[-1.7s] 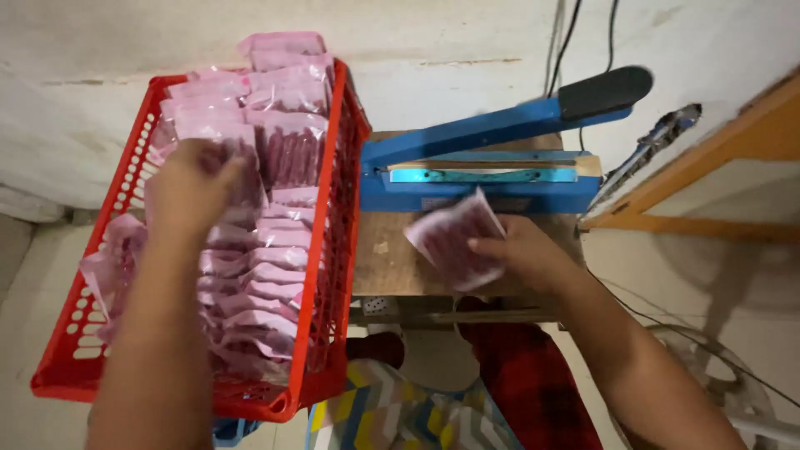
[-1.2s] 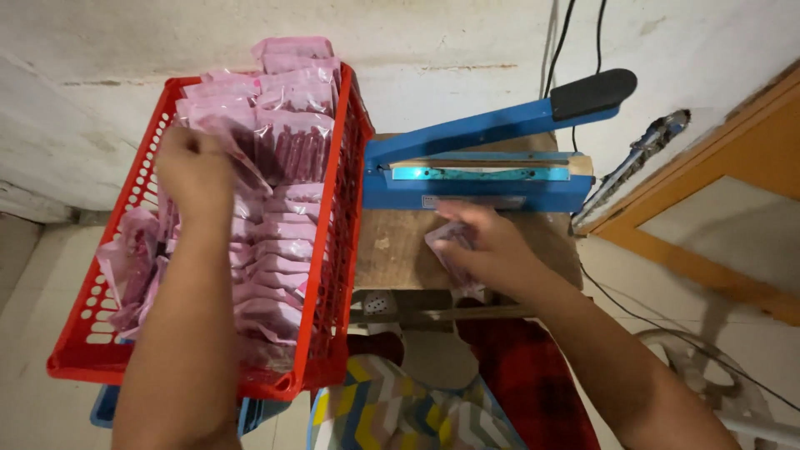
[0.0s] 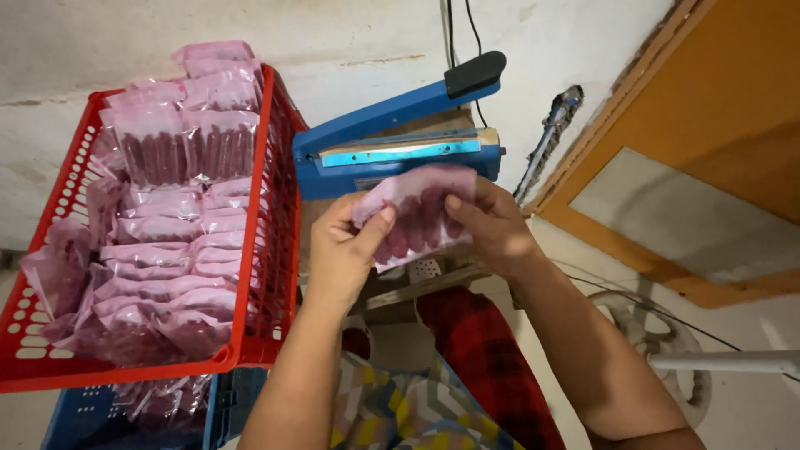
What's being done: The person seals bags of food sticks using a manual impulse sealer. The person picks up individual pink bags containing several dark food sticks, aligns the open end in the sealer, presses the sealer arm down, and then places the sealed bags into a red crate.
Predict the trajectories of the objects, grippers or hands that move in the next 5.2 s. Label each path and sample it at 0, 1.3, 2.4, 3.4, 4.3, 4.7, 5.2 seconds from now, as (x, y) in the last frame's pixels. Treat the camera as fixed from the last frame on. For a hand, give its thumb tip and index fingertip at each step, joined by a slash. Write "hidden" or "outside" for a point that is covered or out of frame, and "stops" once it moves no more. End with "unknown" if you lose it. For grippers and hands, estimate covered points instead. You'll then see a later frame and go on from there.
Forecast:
blue impulse sealer arm with black grip: (402, 109) (402, 109) (402, 109) (410, 138) (411, 133) (413, 124) (410, 108)
pink bag of food sticks: (416, 216) (408, 219) (404, 164) (413, 177) (413, 174) (415, 177) (405, 168)
left hand: (391, 211)/(383, 196) (378, 212)/(378, 204) (361, 162)/(352, 163) (435, 100)/(421, 114) (431, 102)/(423, 113) (436, 89)/(423, 93) (237, 68)/(213, 60)
right hand: (444, 196)/(439, 195) (443, 176)/(422, 183) (410, 163)/(409, 168) (415, 163)/(409, 171) (413, 160)/(405, 172) (418, 163)/(413, 176) (410, 168)/(407, 163)

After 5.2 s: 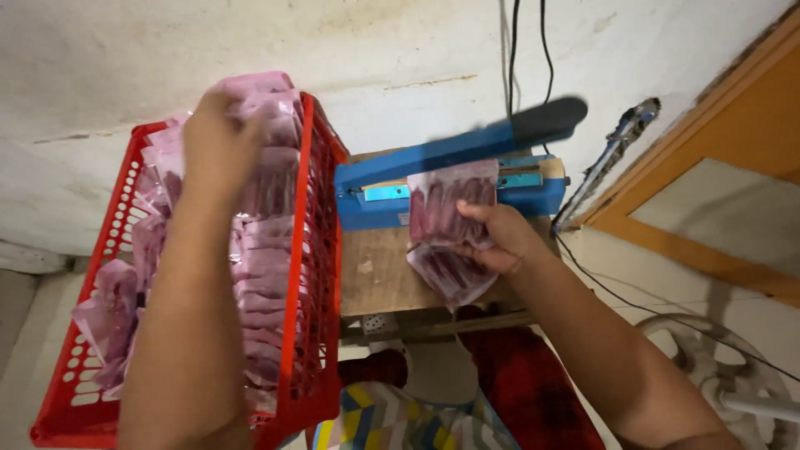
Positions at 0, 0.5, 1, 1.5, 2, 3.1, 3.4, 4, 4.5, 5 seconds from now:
blue impulse sealer arm with black grip: (465, 146) (465, 146) (465, 146) (465, 146) (465, 146) (465, 146) (462, 140) (455, 164) stops
pink bag of food sticks: (451, 205) (433, 258) (448, 262) stops
pink bag of food sticks: (268, 184) (263, 183) (227, 174) (391, 286) (463, 308) (453, 200) (454, 200) (459, 212) stops
left hand: (269, 106)/(245, 96) (259, 184)/(232, 173) (218, 174)/(197, 172) (358, 281)/(355, 267) (419, 286)/(414, 275) (387, 167)/(378, 165) (480, 92)/(454, 110) (486, 131)/(467, 141) (481, 125)/(468, 131) (481, 129)/(475, 128)
right hand: (456, 204)/(452, 195) (455, 243)/(455, 221) (390, 244)/(396, 200) (406, 241)/(406, 246) (574, 286)/(507, 204) (463, 193)/(461, 202) (470, 200)/(455, 198) (470, 193)/(457, 201) (468, 193)/(457, 204) (472, 190)/(463, 204)

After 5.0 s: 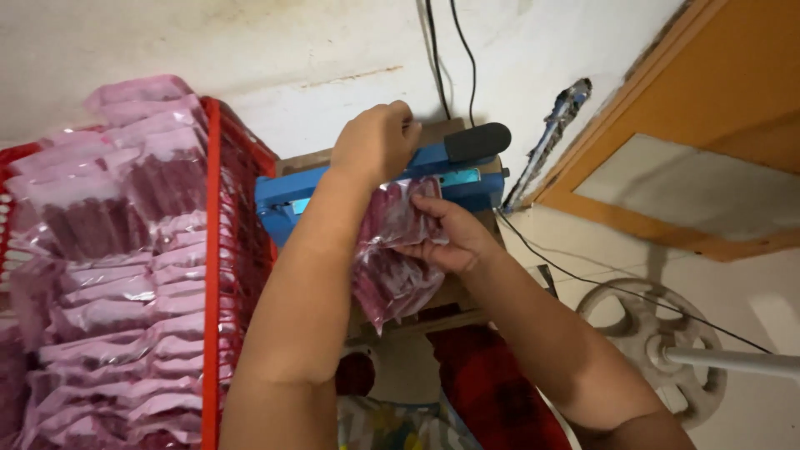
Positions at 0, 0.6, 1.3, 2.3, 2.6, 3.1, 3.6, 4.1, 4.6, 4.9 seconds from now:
blue impulse sealer arm with black grip: (394, 165) (387, 147) (387, 147) (387, 147) (387, 147) (387, 147) (387, 147) (398, 148) (396, 167) (398, 152)
pink bag of food sticks: (402, 214) (363, 235) (296, 287) (323, 276) stops
pink bag of food sticks: (162, 179) (162, 179) (159, 180) (346, 343) (407, 371) (441, 288) (403, 202) (406, 203) (412, 215) (403, 208)
left hand: (413, 126)/(407, 125) (85, 109)/(78, 121) (154, 182)/(133, 175) (288, 312)/(270, 310) (351, 350)/(325, 354) (404, 264)/(396, 258) (322, 211)/(306, 208) (430, 91)/(407, 110) (438, 124)/(417, 140) (436, 109)/(421, 119)
right hand: (411, 193)/(405, 205) (367, 235)/(364, 228) (314, 273)/(309, 227) (377, 270)/(370, 273) outside/(382, 315) (445, 312)/(430, 276) (411, 201)/(405, 205) (414, 205)/(400, 198) (408, 196)/(397, 204) (411, 197)/(400, 202)

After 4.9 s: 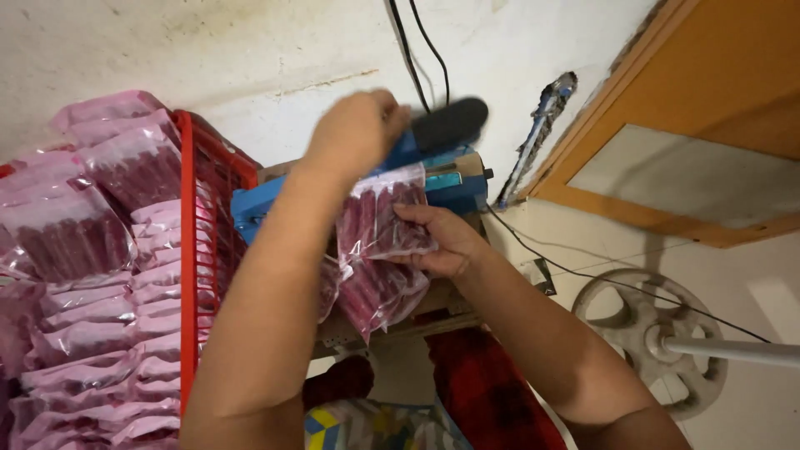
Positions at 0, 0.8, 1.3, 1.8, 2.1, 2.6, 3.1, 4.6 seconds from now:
pink bag of food sticks: (385, 215) (398, 217) (388, 205) (317, 278) (312, 279) (314, 288) stops
pink bag of food sticks: (65, 234) (65, 234) (65, 234) (65, 234) (68, 236) (82, 289) (274, 367) (382, 213)
left hand: (411, 113)/(397, 122) (405, 124)/(396, 114) (128, 116)/(119, 106) (41, 273)/(10, 265) (75, 258)/(17, 251) (100, 324)/(57, 296) (253, 368)/(245, 360) (319, 217)/(310, 218)
right hand: (393, 204)/(383, 209) (392, 203)/(387, 212) (388, 214)/(380, 212) (305, 298)/(283, 258) (302, 299)/(283, 259) (179, 341)/(211, 247) (278, 348)/(276, 343) (389, 212)/(383, 215)

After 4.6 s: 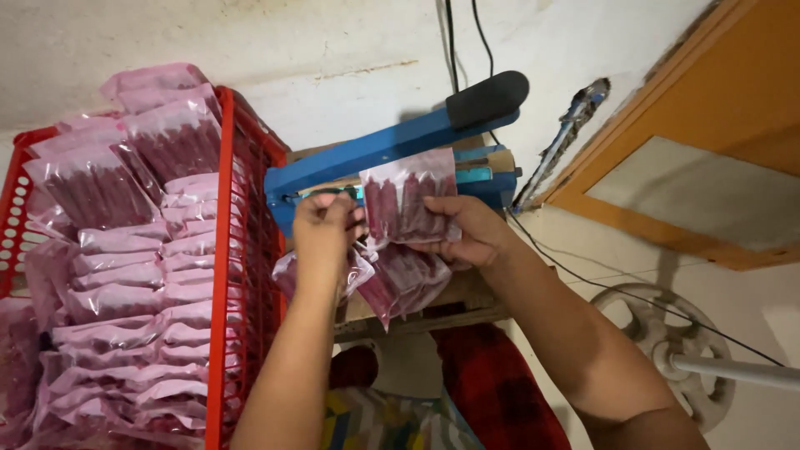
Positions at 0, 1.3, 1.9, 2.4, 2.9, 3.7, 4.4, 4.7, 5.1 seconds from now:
blue impulse sealer arm with black grip: (400, 138) (409, 149) (406, 164) (410, 130) (406, 140) stops
pink bag of food sticks: (409, 199) (412, 202) (419, 212) (411, 200) (401, 214) (370, 268) (394, 268) (408, 268) (408, 268)
pink bag of food sticks: (90, 188) (90, 188) (90, 188) (90, 188) (90, 188) (122, 167) (311, 277) (416, 274) (436, 296)
left hand: (347, 196)/(338, 198) (445, 106)/(433, 122) (446, 118)/(431, 131) (429, 64)/(403, 90) (59, 149)/(63, 153) (111, 153)/(111, 164) (288, 234)/(279, 243) (386, 253)/(379, 221) (410, 285)/(398, 266)
right hand: (417, 197)/(409, 201) (421, 198)/(412, 199) (422, 198)/(412, 202) (424, 202)/(414, 196) (407, 223)/(403, 209) (397, 257)/(402, 214) (308, 309)/(325, 204) (408, 307)/(410, 271) (446, 317)/(437, 297)

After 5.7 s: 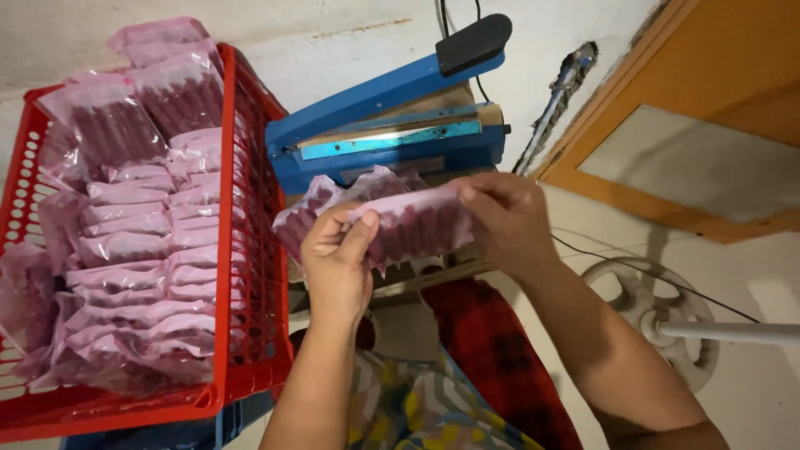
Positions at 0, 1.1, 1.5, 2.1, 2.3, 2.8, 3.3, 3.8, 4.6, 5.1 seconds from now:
blue impulse sealer arm with black grip: (394, 86) (394, 86) (394, 86) (407, 112) (408, 111) (408, 112) (402, 110) (400, 87) stops
pink bag of food sticks: (412, 225) (396, 151) (394, 145) (404, 158) (402, 159) (405, 157) (404, 159) (398, 152) (356, 205) (365, 206)
pink bag of food sticks: (106, 125) (106, 125) (106, 125) (106, 125) (106, 125) (106, 125) (106, 125) (106, 125) (123, 120) (127, 114)
left hand: (372, 212)/(365, 206) (347, 149)/(332, 148) (382, 22)/(368, 29) (424, 71)/(407, 85) (423, 69)/(414, 80) (424, 65)/(414, 80) (419, 66)/(408, 77) outside/(331, 14) (141, 93)/(121, 72) (134, 83)/(136, 98)
right hand: (462, 187)/(459, 180) (409, 163)/(401, 159) (407, 158)/(396, 153) (410, 144)/(397, 154) (411, 146)/(399, 158) (409, 147)/(399, 156) (409, 152)/(400, 158) (411, 157)/(402, 153) (378, 198)/(391, 153) (417, 169)/(432, 124)

